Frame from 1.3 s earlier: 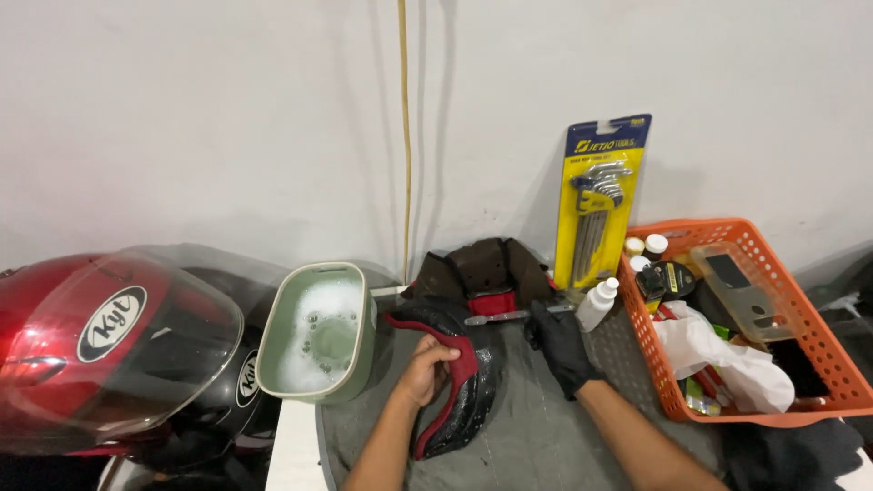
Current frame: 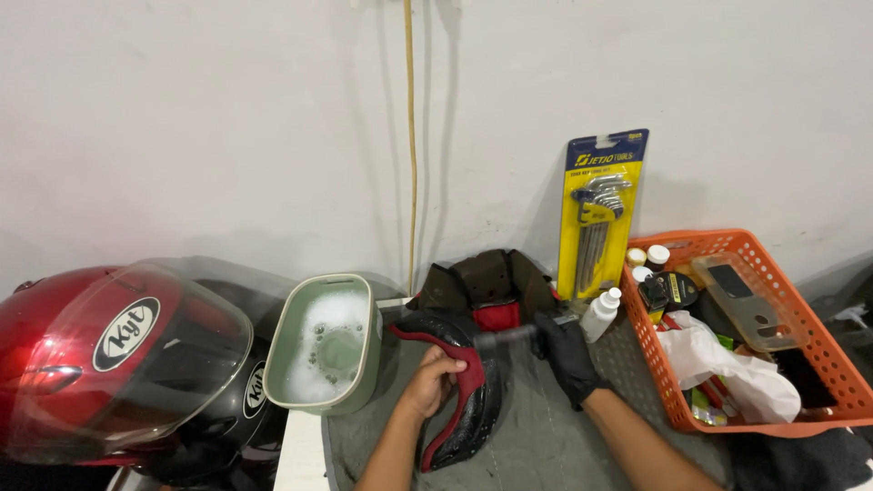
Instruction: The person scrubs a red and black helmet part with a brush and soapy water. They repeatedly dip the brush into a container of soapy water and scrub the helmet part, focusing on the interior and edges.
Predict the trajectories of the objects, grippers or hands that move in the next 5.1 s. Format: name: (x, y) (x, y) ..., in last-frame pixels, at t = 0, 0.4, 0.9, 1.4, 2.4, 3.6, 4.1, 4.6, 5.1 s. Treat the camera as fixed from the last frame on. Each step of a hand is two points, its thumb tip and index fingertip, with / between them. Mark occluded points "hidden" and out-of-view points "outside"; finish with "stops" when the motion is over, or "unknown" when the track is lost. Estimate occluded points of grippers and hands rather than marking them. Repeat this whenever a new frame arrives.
left hand: (462, 365)/(438, 365) (461, 364)/(447, 361) (461, 363)/(449, 368) (464, 363)/(449, 367) (468, 354)/(466, 354) (473, 362)/(463, 367) (467, 361)/(436, 367) stops

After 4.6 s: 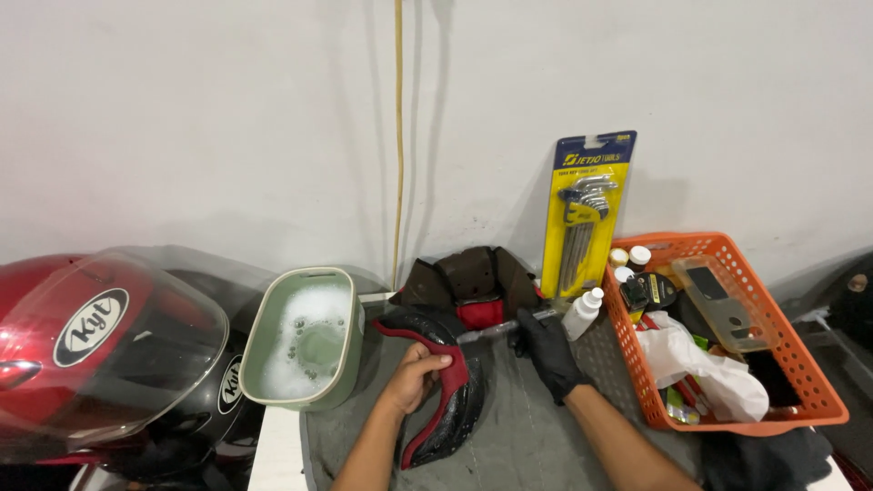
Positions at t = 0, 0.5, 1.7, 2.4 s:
left hand: (448, 359)/(420, 362) (447, 358)/(421, 363) (456, 366)/(455, 359) (456, 367)/(457, 358)

